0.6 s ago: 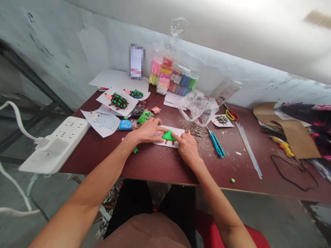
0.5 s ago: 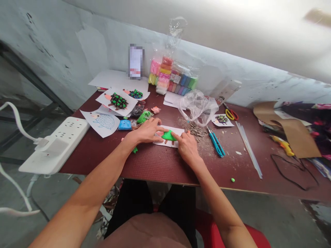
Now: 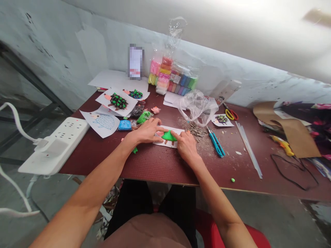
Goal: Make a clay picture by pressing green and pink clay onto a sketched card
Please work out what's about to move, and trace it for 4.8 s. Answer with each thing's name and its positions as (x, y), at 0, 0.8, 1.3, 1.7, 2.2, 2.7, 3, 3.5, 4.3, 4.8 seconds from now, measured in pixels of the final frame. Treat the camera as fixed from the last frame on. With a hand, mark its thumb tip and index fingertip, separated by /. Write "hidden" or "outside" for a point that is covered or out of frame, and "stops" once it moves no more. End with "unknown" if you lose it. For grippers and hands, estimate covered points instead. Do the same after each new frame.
right hand: (179, 137)/(171, 131) (181, 140)/(173, 134) (182, 140)/(174, 134) (182, 141)/(174, 135) (180, 142)/(172, 137) (178, 142)/(168, 138) (179, 142)/(170, 137) (179, 143)/(171, 137) (182, 140)/(174, 133) (177, 138)/(172, 133)

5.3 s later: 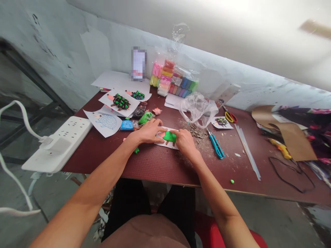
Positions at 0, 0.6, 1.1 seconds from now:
right hand: (176, 136)/(170, 132) (181, 131)/(176, 128) (184, 129)/(181, 127)

